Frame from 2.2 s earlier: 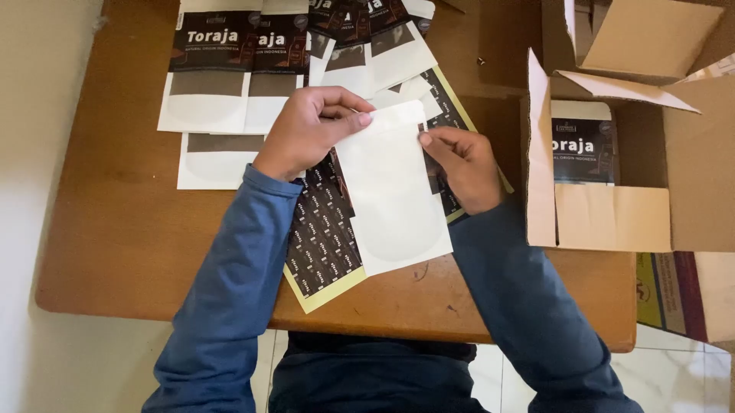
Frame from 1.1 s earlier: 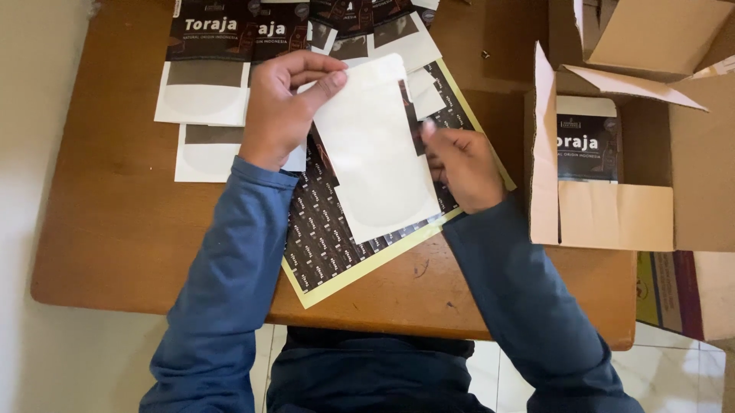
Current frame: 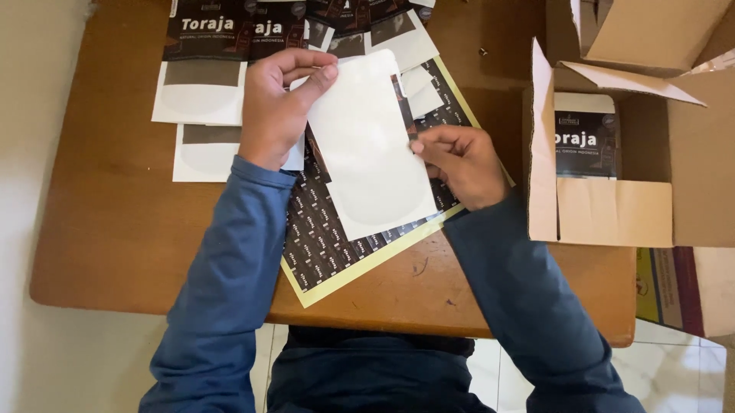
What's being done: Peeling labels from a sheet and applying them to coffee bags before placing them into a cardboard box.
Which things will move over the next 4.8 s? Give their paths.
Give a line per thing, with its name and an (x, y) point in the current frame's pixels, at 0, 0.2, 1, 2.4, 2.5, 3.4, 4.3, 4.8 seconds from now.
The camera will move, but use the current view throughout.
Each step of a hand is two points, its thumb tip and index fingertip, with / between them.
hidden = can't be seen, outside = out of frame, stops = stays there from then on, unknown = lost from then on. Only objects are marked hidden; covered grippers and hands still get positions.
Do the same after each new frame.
white coffee pouch with dark label: (367, 147) (362, 151) (372, 159) (390, 196) (388, 193) (393, 201) (374, 201) (396, 168)
left hand: (336, 69)/(335, 63) (332, 70)/(331, 64) (334, 91)/(340, 67) (377, 125)/(398, 98) (374, 122)/(396, 97) (418, 131)/(402, 128) (402, 120)/(388, 117) (385, 91)/(374, 75)
right hand: (414, 146)/(410, 147) (411, 159)/(402, 139) (417, 157)/(411, 134) (413, 141)/(416, 140) (415, 136)/(414, 137) (409, 156)/(413, 140) (398, 172)/(398, 135) (436, 131)/(438, 124)

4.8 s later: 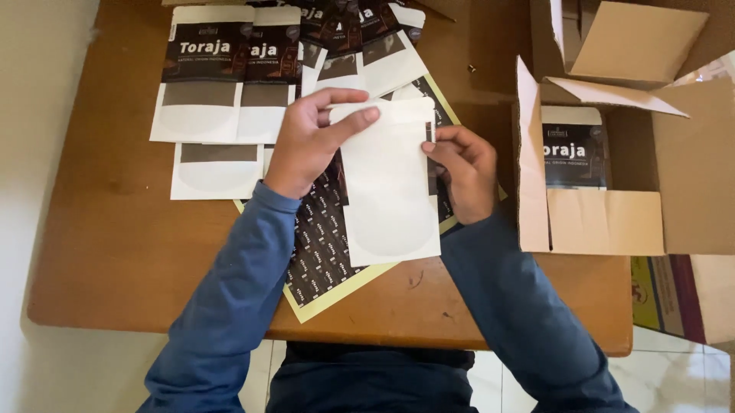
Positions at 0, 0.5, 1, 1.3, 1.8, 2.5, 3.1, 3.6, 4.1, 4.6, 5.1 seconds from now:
white coffee pouch with dark label: (388, 182) (399, 203) (404, 202) (404, 201) (405, 192) (408, 184) (405, 187) (406, 182) (410, 174) (411, 176) (412, 163)
left hand: (375, 110)/(364, 94) (403, 152)/(394, 124) (401, 149)/(389, 119) (398, 145)/(385, 119) (399, 141)/(380, 111) (414, 145)/(396, 113) (385, 117)/(375, 160) (409, 115)/(381, 160) (429, 154)/(404, 151) (387, 123)/(379, 159) (399, 130)/(379, 168)
right hand: (427, 146)/(429, 139) (409, 150)/(418, 150) (409, 145)/(422, 148) (409, 145)/(424, 153) (424, 136)/(427, 135) (428, 126)/(425, 140) (413, 137)/(421, 149) (403, 144)/(425, 150) (429, 129)/(431, 144) (432, 128)/(429, 141) (413, 139)/(427, 149)

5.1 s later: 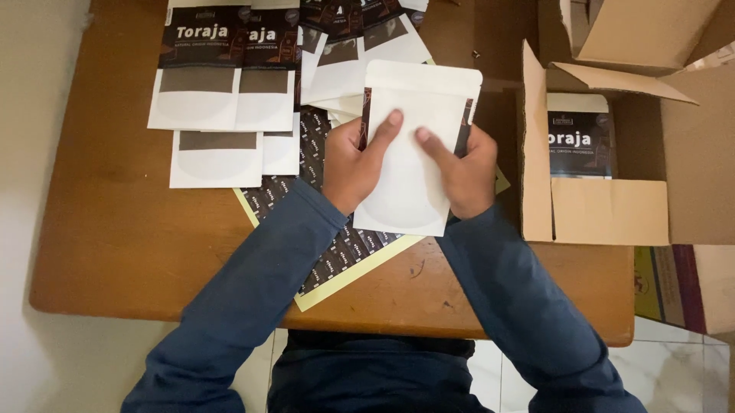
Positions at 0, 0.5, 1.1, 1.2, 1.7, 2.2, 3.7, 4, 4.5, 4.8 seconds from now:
white coffee pouch with dark label: (413, 149) (425, 138) (420, 121) (420, 119) (417, 113) (412, 104) (406, 78) (389, 69) (417, 84) (419, 85)
left hand: (399, 114)/(380, 154) (430, 127)/(401, 152) (433, 135)/(407, 141) (426, 122)/(404, 138) (438, 142)/(413, 134) (397, 104)/(379, 149) (394, 107)/(384, 149) (378, 102)/(379, 140) (369, 105)/(373, 153) (408, 103)/(393, 144)
right hand: (414, 124)/(428, 134) (469, 97)/(445, 123) (446, 111)/(439, 126) (450, 111)/(438, 125) (440, 119)/(433, 133) (422, 125)/(425, 134) (460, 111)/(434, 119) (455, 111)/(448, 109) (418, 128)/(430, 129) (449, 111)/(433, 122)

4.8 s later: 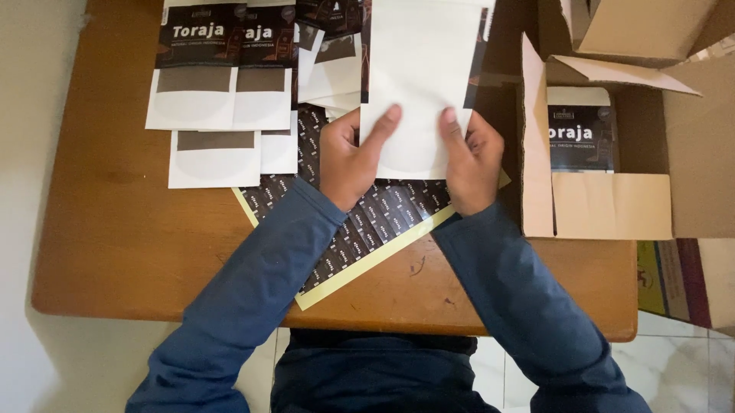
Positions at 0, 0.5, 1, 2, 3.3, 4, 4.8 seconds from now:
white coffee pouch with dark label: (419, 80) (413, 64) (410, 65) (407, 54) (405, 50) (420, 43) (424, 50)
left hand: (408, 99)/(393, 140) (420, 115)/(397, 137) (427, 131)/(414, 125) (402, 105)/(388, 145) (410, 115)/(404, 128) (400, 94)/(397, 123) (374, 97)/(381, 113)
right hand: (450, 106)/(433, 118) (415, 122)/(429, 118) (467, 110)/(439, 116) (440, 112)/(427, 101) (433, 122)/(429, 113) (445, 108)/(434, 108) (448, 109)/(442, 99)

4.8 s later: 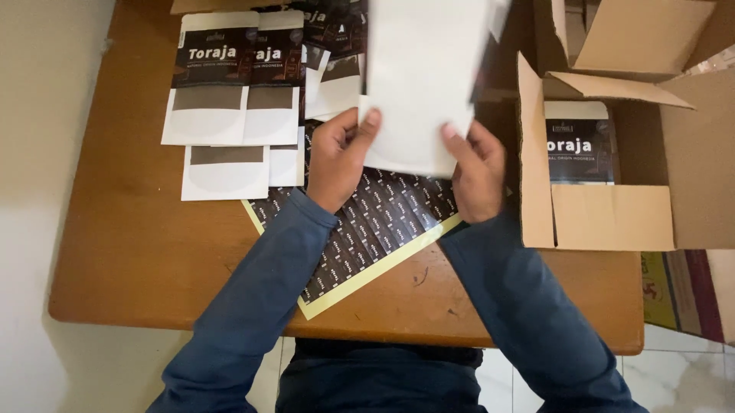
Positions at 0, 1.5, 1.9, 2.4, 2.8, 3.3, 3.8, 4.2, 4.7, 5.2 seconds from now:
white coffee pouch with dark label: (423, 69) (397, 126) (390, 118) (383, 131) (393, 167) (408, 193) (414, 206) (410, 201) (414, 183) (414, 184)
left hand: (376, 112)/(383, 127) (404, 116)/(382, 137) (408, 122)/(381, 126) (385, 105)/(370, 117) (387, 109)/(364, 148) (397, 123)/(379, 153) (405, 129)/(401, 139) (375, 102)/(402, 127) (386, 117)/(381, 148) (383, 112)/(399, 124)
right hand: (447, 123)/(441, 114) (409, 144)/(416, 144) (413, 151)/(417, 149) (409, 157)/(412, 156) (408, 157)/(418, 153) (420, 140)/(430, 141) (462, 122)/(443, 145) (451, 131)/(440, 144) (488, 109)/(450, 119) (447, 121)/(447, 123)

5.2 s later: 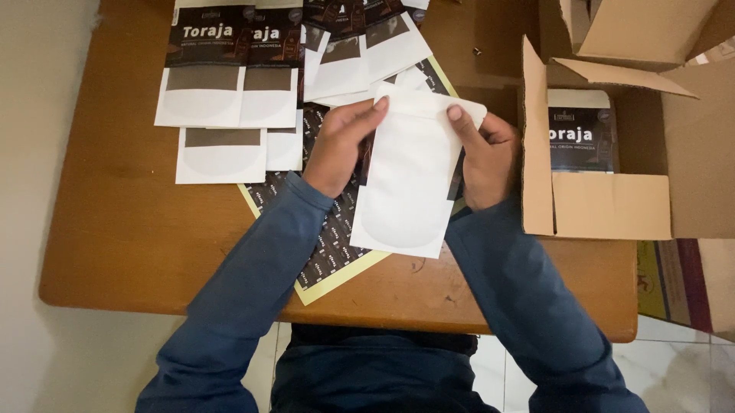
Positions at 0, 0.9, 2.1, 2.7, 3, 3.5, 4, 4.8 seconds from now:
white coffee pouch with dark label: (415, 171) (414, 156) (416, 135) (409, 122) (423, 115) (420, 111) (416, 98) (396, 72)
left hand: (386, 96)/(400, 110) (381, 99)/(399, 101) (364, 84)/(389, 98) (382, 93)/(384, 88) (382, 103)/(388, 96) (384, 108)/(391, 108) (382, 109)/(384, 97) (385, 124)/(376, 102)
right hand: (449, 107)/(448, 111) (454, 108)/(455, 110) (452, 109)/(453, 111) (453, 106)/(447, 116) (461, 109)/(461, 117) (455, 107)/(458, 110) (448, 111)/(450, 110) (409, 160)/(417, 139)

